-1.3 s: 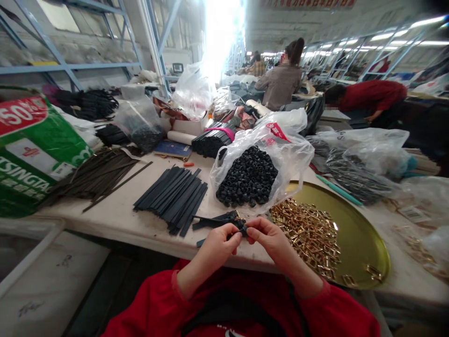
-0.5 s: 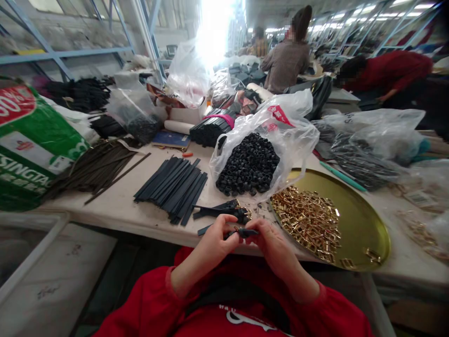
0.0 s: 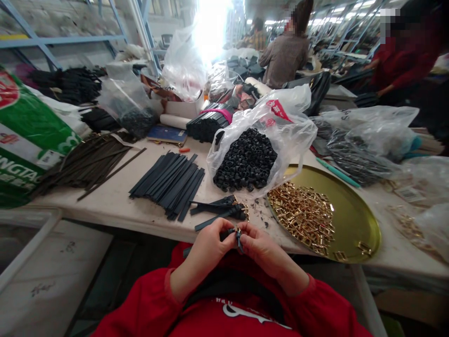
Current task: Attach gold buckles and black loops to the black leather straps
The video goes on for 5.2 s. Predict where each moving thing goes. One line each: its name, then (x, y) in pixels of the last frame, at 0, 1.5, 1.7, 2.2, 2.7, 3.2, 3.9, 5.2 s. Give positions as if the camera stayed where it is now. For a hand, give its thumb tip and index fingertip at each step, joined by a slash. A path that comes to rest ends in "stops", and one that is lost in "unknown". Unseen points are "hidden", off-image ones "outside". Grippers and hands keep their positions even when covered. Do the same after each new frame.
black leather strap with gold buckle: (235, 236) (230, 213) (210, 219) (212, 217) stops
black leather strap: hidden hidden hidden hidden (210, 209) (227, 217) (235, 226) (245, 218)
small black loop: hidden hidden hidden hidden (253, 186) (246, 200) (247, 219) hidden
left hand: (237, 235)/(234, 232) (230, 216)/(229, 220) (202, 193)/(201, 196) (186, 184)/(188, 186) (214, 213)/(215, 204) (230, 218)/(236, 215) (231, 232)/(231, 244) (246, 219)/(245, 227)
right hand: (241, 238)/(238, 233) (232, 219)/(232, 211) (223, 219)/(220, 205) (225, 220)/(222, 200) (252, 189)/(252, 187) (245, 200)/(245, 204) (249, 215)/(246, 219) (275, 199)/(274, 201)

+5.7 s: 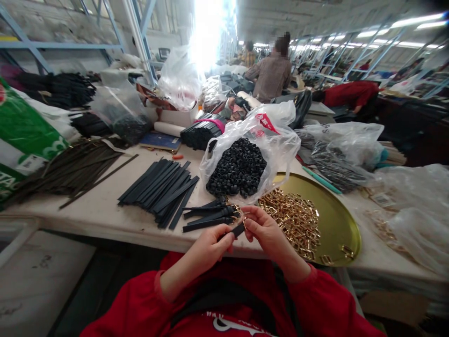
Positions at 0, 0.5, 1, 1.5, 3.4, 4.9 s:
black leather strap: (233, 233) (231, 231) (230, 232) (231, 236) (225, 235) (231, 218)
gold buckle: (243, 218) (236, 228) (230, 231) (231, 242) (224, 234) hidden
left hand: (235, 235)/(235, 247) (231, 235)/(232, 244) (234, 236)/(229, 239) (232, 239)/(226, 244) (231, 239)/(225, 223) (226, 221)/(227, 230)
right hand: (246, 220)/(243, 213) (238, 225)/(238, 227) (233, 236)/(231, 233) (235, 233)/(232, 240) (236, 239)/(233, 245) (240, 214)/(234, 212)

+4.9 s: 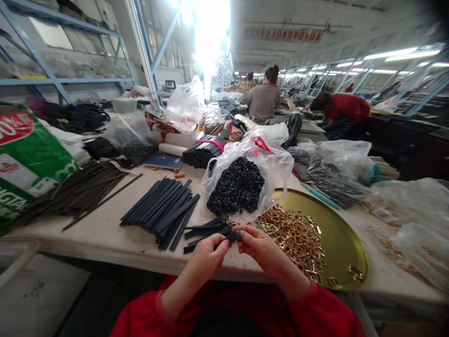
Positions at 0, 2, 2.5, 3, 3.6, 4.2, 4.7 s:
black leather strap: (232, 238) (235, 259) (232, 281) (231, 286) (228, 271) (226, 250) (228, 245)
right hand: (240, 233)/(235, 231) (238, 259)/(234, 251) (238, 277)/(234, 278) (237, 285)/(233, 287) (231, 272)/(227, 269) (230, 249)/(225, 246) (233, 243)/(227, 241)

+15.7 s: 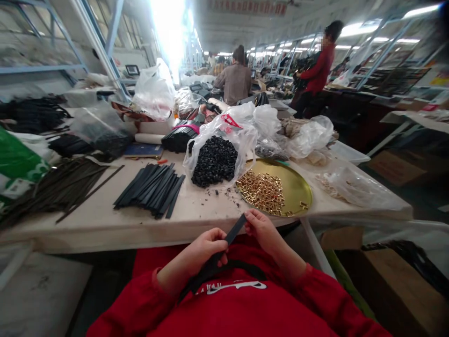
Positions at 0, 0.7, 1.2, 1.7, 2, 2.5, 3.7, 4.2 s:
black leather strap: (223, 246) (222, 238) (203, 235) (214, 216) (221, 224) (221, 222) (219, 206) (220, 214)
gold buckle: hidden hidden hidden hidden hidden (250, 202) (226, 204) (224, 207)
small black loop: hidden (222, 196) (219, 197) (219, 204) (221, 221) hidden hidden hidden
left hand: (229, 247)/(226, 243) (227, 229)/(228, 233) (210, 218)/(215, 215) (213, 217)/(217, 226) (221, 226)/(221, 234) (224, 220)/(222, 230) (225, 206)/(224, 211) (215, 217)/(219, 225)
right hand: (246, 213)/(245, 219) (240, 209)/(239, 213) (220, 200)/(221, 201) (221, 205)/(221, 206) (222, 222)/(223, 223) (249, 203)/(249, 204) (227, 204)/(226, 211) (222, 208)/(223, 206)

